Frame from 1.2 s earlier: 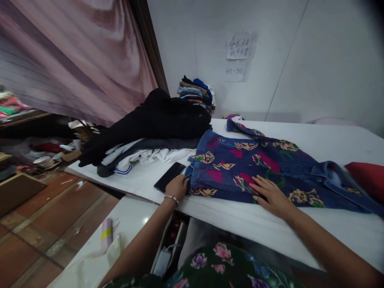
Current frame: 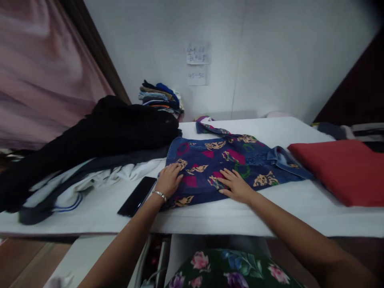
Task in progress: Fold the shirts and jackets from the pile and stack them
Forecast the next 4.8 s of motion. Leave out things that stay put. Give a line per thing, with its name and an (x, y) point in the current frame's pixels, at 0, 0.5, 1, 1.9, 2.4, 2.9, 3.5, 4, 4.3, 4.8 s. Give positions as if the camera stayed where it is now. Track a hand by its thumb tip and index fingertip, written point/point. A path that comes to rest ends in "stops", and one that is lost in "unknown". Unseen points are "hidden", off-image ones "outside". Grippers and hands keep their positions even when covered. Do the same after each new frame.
blue patterned denim jacket: (223, 166) (213, 164) (213, 165) (215, 163) (216, 164) (222, 164) (223, 166) (225, 168) (223, 168) (221, 170)
left hand: (180, 176)/(181, 168) (184, 179)/(184, 170) (184, 178)/(183, 170) (182, 179)/(183, 170) (183, 178)/(183, 170) (202, 181)/(200, 169) (201, 181)/(199, 170) (192, 147)/(189, 142) (190, 147)/(186, 143) (190, 147)/(186, 143)
right hand: (221, 191)/(216, 179) (263, 170)/(257, 164) (276, 165)/(273, 165) (289, 171)/(287, 166) (288, 171)/(285, 167) (253, 181)/(250, 169) (247, 180)/(244, 168) (248, 182)/(245, 169) (248, 178)/(245, 167) (216, 133)/(216, 133)

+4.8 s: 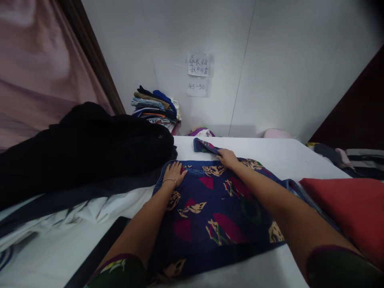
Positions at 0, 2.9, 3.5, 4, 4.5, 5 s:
blue patterned denim jacket: (222, 204) (229, 220) (222, 214) (218, 214) stops
left hand: (187, 170)/(182, 164) (178, 214)/(189, 208) (174, 195)/(170, 192) (172, 189)/(167, 181) (164, 191)/(164, 185) (181, 199)/(178, 189)
right hand: (218, 157)/(218, 155) (340, 221)/(325, 222) (286, 170)/(283, 170) (281, 180)/(280, 176) (278, 179)/(278, 175) (260, 183)/(261, 176)

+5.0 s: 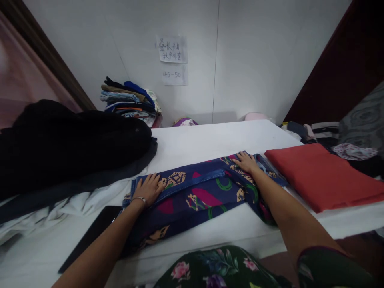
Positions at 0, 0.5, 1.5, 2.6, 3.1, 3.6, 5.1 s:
blue patterned denim jacket: (199, 190) (199, 191) (200, 190) (200, 198) (205, 196) (202, 188) (201, 189)
left hand: (164, 184)/(161, 177) (163, 183)/(161, 176) (163, 183)/(160, 175) (232, 242)/(229, 210) (201, 202)/(205, 202) (165, 185)/(167, 182) (163, 181)/(161, 179)
right hand: (233, 160)/(235, 155) (263, 158)/(261, 155) (285, 212)/(279, 197) (250, 268)/(238, 224) (250, 187)/(253, 168) (238, 156)/(239, 149) (239, 153)/(240, 154)

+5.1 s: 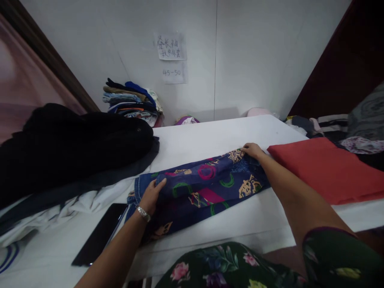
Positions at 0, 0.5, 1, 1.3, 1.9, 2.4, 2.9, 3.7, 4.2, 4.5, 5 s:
left hand: (165, 179)/(163, 177) (162, 184)/(155, 175) (183, 182)/(179, 172) (183, 183)/(178, 173) (184, 183)/(180, 172) (186, 184)/(181, 173) (159, 183)/(154, 178) (176, 182)/(174, 173) (195, 191)/(198, 189) (191, 193)/(194, 194) (184, 181)/(182, 172)
right hand: (241, 149)/(242, 150) (241, 149)/(243, 148) (234, 151)/(235, 150) (243, 150)/(244, 151) (227, 162)/(226, 155) (218, 167)/(217, 158) (211, 181)/(208, 169) (239, 163)/(235, 158) (233, 167)/(228, 163) (232, 166)/(228, 164) (211, 180)/(209, 169)

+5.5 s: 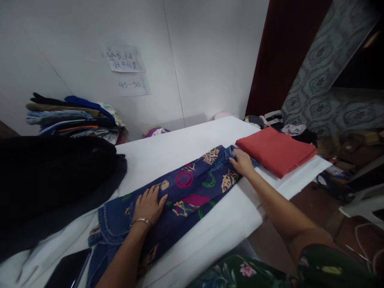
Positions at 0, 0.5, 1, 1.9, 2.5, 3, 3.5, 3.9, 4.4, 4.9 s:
blue patterned denim jacket: (185, 191) (185, 191) (186, 190) (187, 192) (187, 192) (188, 193) (188, 193) (189, 192) (192, 193) (191, 196)
left hand: (164, 195)/(159, 186) (165, 195)/(160, 186) (166, 195)/(160, 186) (165, 195)/(159, 186) (165, 196)/(159, 187) (165, 196)/(160, 187) (165, 196)/(161, 187) (167, 196)/(162, 187) (162, 198)/(161, 190) (159, 240)/(160, 230)
right hand: (228, 159)/(228, 152) (235, 171)/(232, 166) (251, 161)/(247, 158) (246, 164)/(243, 161) (205, 166)/(205, 161) (216, 147)/(216, 146) (219, 148)/(218, 148) (207, 166)/(204, 163) (203, 183)/(199, 174) (210, 206)/(200, 201)

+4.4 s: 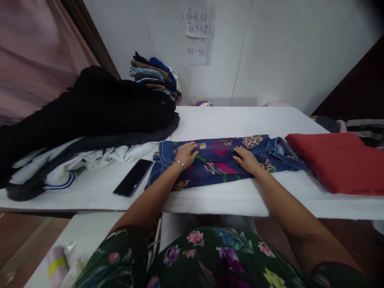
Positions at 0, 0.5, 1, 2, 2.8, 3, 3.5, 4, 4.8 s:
left hand: (197, 152)/(198, 147) (189, 177)/(190, 172) (186, 178)/(187, 172) (183, 164)/(187, 160) (180, 150)/(180, 147) (177, 151)/(179, 147) (193, 143)/(190, 142) (195, 143)/(194, 140) (206, 154)/(206, 147)
right hand: (233, 157)/(232, 149) (234, 175)/(226, 168) (240, 170)/(229, 165) (234, 174)/(230, 167) (223, 158)/(221, 149) (223, 158)/(221, 150) (223, 158)/(221, 150) (222, 157)/(221, 149) (272, 153)/(266, 148)

